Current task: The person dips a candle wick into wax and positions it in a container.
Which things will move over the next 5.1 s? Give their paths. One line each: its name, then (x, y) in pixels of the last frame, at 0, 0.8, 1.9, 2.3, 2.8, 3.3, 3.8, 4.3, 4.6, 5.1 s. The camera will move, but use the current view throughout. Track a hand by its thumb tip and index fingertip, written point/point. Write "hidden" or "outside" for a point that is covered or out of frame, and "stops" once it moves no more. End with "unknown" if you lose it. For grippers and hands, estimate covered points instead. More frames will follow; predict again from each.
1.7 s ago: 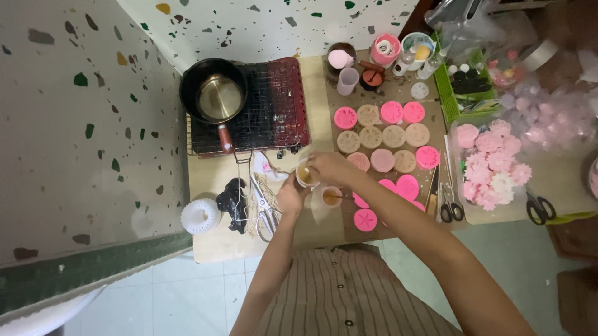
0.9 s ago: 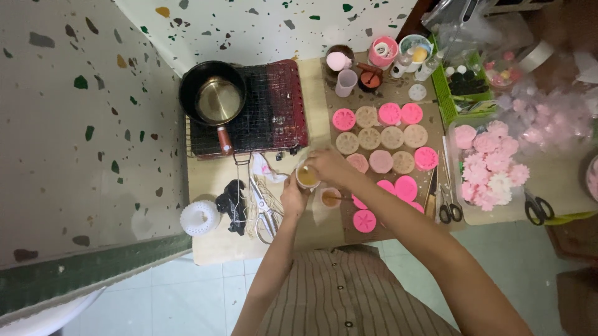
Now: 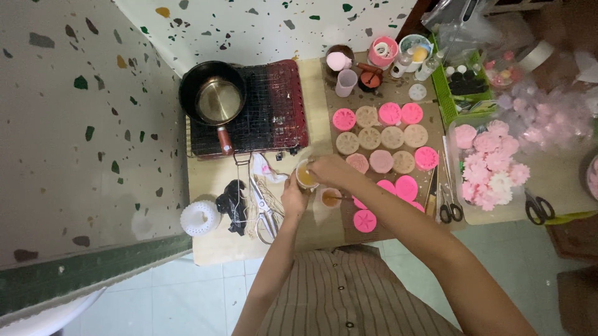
metal stirring spoon: hidden hidden hidden (311, 170) (327, 169) stops
small pink beaker of orange wax: (331, 197) (331, 197) (331, 197) (331, 197) (331, 198) (329, 199) (329, 198) (338, 199) (355, 190) (375, 181)
left hand: (311, 190)/(296, 167) (315, 188)/(289, 166) (314, 187)/(288, 167) (312, 188)/(287, 168) (325, 217)/(315, 192) (332, 200)/(324, 187) (337, 202)/(332, 192) (344, 204)/(340, 192) (367, 203)/(358, 181) (384, 188)/(375, 166)
right hand: (309, 173)/(311, 170) (306, 173)/(303, 172) (310, 172)/(309, 168) (315, 163)/(311, 159) (348, 212)/(349, 197) (331, 201)/(328, 195) (334, 205)/(329, 199) (339, 205)/(337, 200) (361, 197)/(359, 187) (382, 180)/(375, 171)

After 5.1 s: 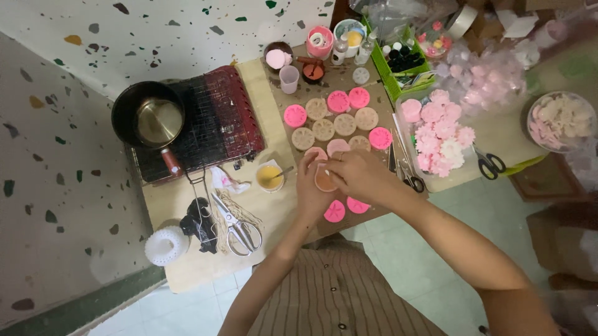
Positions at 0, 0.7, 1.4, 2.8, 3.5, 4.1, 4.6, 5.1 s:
small pink beaker of orange wax: (325, 178) (327, 174) (329, 172) (333, 171) stops
right hand: (332, 176)/(325, 168) (337, 177)/(337, 173) (338, 178)/(335, 173) (340, 170)/(337, 161) (344, 168)/(336, 160) (345, 172)/(338, 166) (345, 168)/(334, 157) (348, 175)/(345, 169)

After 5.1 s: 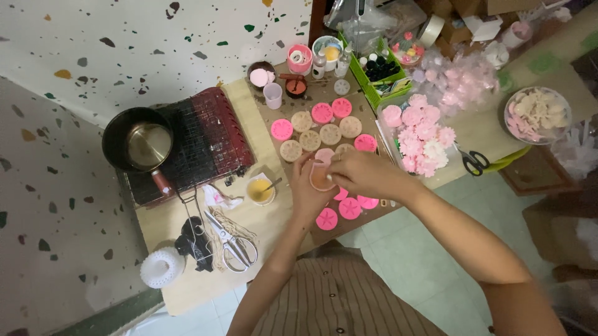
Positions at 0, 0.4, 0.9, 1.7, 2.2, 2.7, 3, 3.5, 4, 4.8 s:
left hand: (337, 187)/(323, 163) (337, 186)/(323, 165) (337, 185)/(320, 163) (335, 184)/(315, 160) (337, 184)/(317, 164) (333, 183)/(316, 164) (334, 185)/(311, 161) (333, 187)/(313, 163) (333, 186)/(315, 165) (332, 189)/(317, 168)
right hand: (335, 181)/(333, 176) (332, 180)/(325, 171) (334, 182)/(329, 178) (325, 172)/(316, 165) (327, 181)/(327, 178) (320, 185)/(319, 180) (315, 181)/(312, 172) (319, 175)/(315, 168) (319, 179)/(320, 174) (331, 193)/(327, 186)

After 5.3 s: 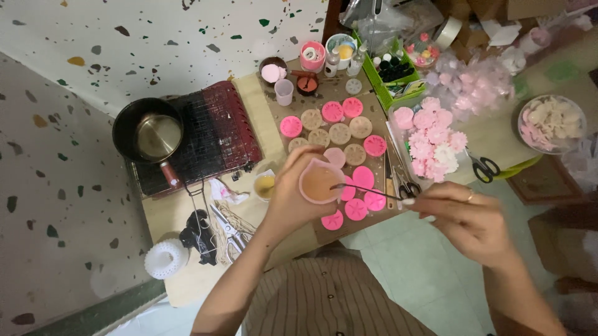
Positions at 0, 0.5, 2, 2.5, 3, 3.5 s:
long thin metal spoon: (369, 190) (435, 166) hidden hidden hidden hidden
left hand: (336, 201)/(329, 167) outside/(468, 316) (350, 194)/(329, 165) (347, 191)/(330, 165) stops
right hand: (432, 216)/(418, 204) (492, 169)/(474, 172) (342, 199)/(333, 189) (340, 189)/(329, 179) (340, 184)/(327, 170) (340, 189)/(339, 187)

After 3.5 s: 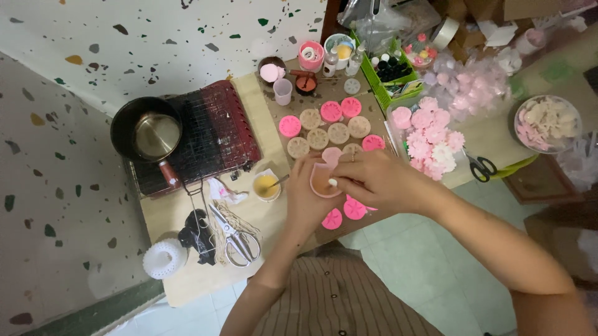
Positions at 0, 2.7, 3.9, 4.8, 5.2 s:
small pink beaker of orange wax: (324, 181) (306, 200) stops
clear bottle of amber oil: (330, 63) (380, 59) (350, 185) (345, 192) (338, 197)
small translucent bottle cap: (333, 50) (404, 34) (334, 166) (278, 173) (256, 195)
left hand: (344, 190)/(326, 163) (217, 237)/(190, 224) (339, 169)/(350, 161) (278, 178)/(275, 183) (253, 200)/(255, 202)
right hand: (339, 184)/(338, 182) (381, 63)/(380, 42) (371, 176)/(343, 200) (361, 196)/(358, 189) (339, 201)/(347, 191)

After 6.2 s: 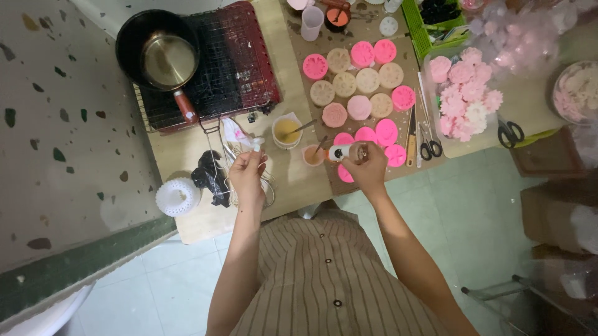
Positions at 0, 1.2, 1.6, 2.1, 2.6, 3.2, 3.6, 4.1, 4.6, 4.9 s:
clear bottle of amber oil: (346, 152) (358, 140) (367, 135) (336, 137) (293, 59) (242, 49) (391, 25) stops
small translucent bottle cap: (258, 142) (310, 134) (324, 121) (306, 135) (279, 79) (370, 54) (442, 34) stops
white tissue with pink stain: (235, 133) (235, 133) (235, 133) (235, 133) (235, 133) (235, 133) (235, 133) (235, 133) (262, 124) (261, 145)
left hand: (256, 150)/(258, 154) (299, 134)/(302, 128) (329, 122)/(326, 90) (304, 133)/(310, 123) (276, 81)/(272, 76) (245, 70)/(242, 62) (250, 88)/(238, 68) (161, 142)/(150, 129) (222, 188)/(220, 181) (253, 192)/(257, 185)
right hand: (347, 156)/(355, 149) (369, 146)/(365, 141) (372, 145)/(358, 142) (338, 144)/(319, 150) (326, 117)/(287, 130) (351, 180)/(332, 178) (348, 147)/(313, 143) (298, 174)/(287, 175) (277, 141)/(277, 135) (281, 157)/(282, 154)

